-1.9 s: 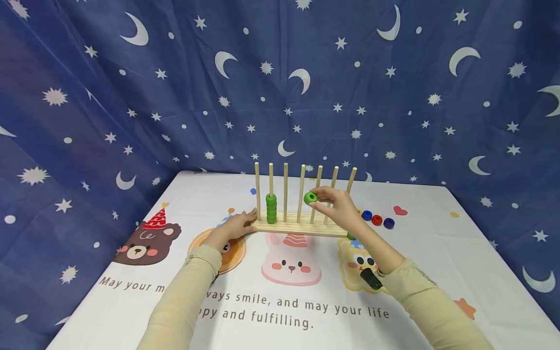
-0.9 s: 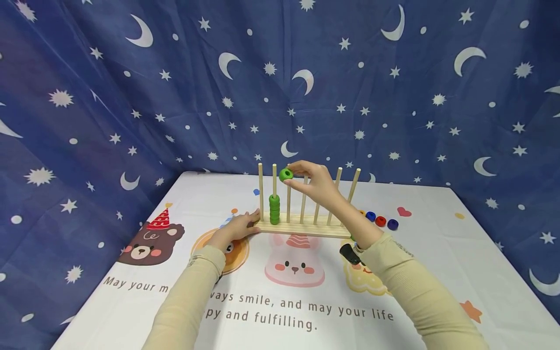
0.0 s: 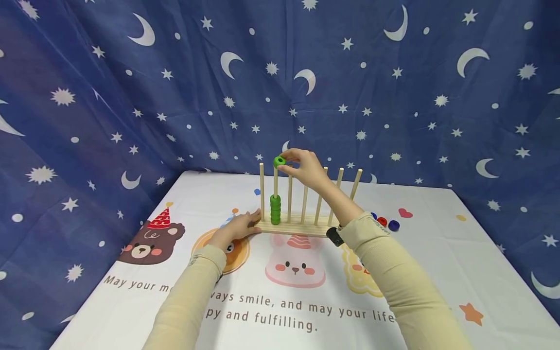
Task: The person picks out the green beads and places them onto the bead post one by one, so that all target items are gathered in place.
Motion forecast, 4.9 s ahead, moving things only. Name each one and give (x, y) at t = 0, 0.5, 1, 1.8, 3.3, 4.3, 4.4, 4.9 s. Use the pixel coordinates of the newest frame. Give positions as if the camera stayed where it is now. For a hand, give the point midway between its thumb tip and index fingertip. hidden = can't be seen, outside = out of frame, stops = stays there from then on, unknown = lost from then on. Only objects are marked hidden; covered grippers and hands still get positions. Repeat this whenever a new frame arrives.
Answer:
green wooden bead: (279, 161) (276, 193) stops
right hand: (278, 163) (277, 163) (278, 164) (306, 172) (359, 216) (361, 233) (361, 233) (357, 235)

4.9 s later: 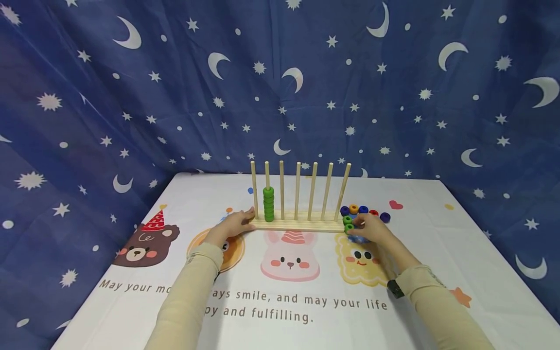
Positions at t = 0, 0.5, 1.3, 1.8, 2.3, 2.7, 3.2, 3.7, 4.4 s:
green wooden bead: (349, 228) (350, 229) (349, 229) (350, 229) (346, 231) (335, 226) (319, 217) (302, 203) (293, 185)
right hand: (348, 229) (348, 230) (349, 227) (349, 227) (345, 227) (334, 229) (316, 218) (301, 206) (291, 187)

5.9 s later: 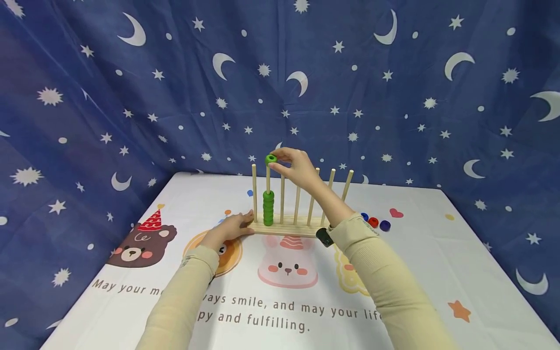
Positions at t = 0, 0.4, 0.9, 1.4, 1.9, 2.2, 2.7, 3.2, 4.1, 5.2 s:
green wooden bead: (271, 159) (269, 162) (268, 178) (268, 189) stops
right hand: (269, 161) (266, 162) (266, 164) (267, 164) (268, 164) (275, 168) (297, 178) (324, 188) (347, 221) (349, 221)

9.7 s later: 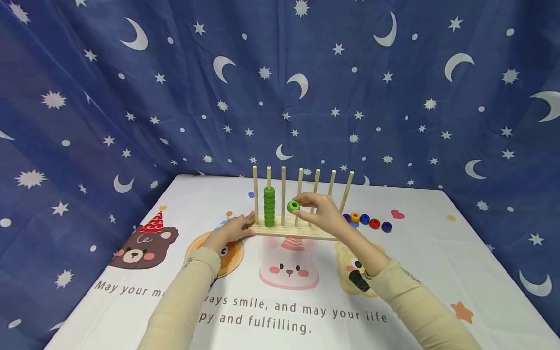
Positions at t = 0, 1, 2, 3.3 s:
green wooden bead: (294, 207) (276, 164) (269, 164) (270, 185)
right hand: (292, 207) (274, 166) (267, 164) (271, 167)

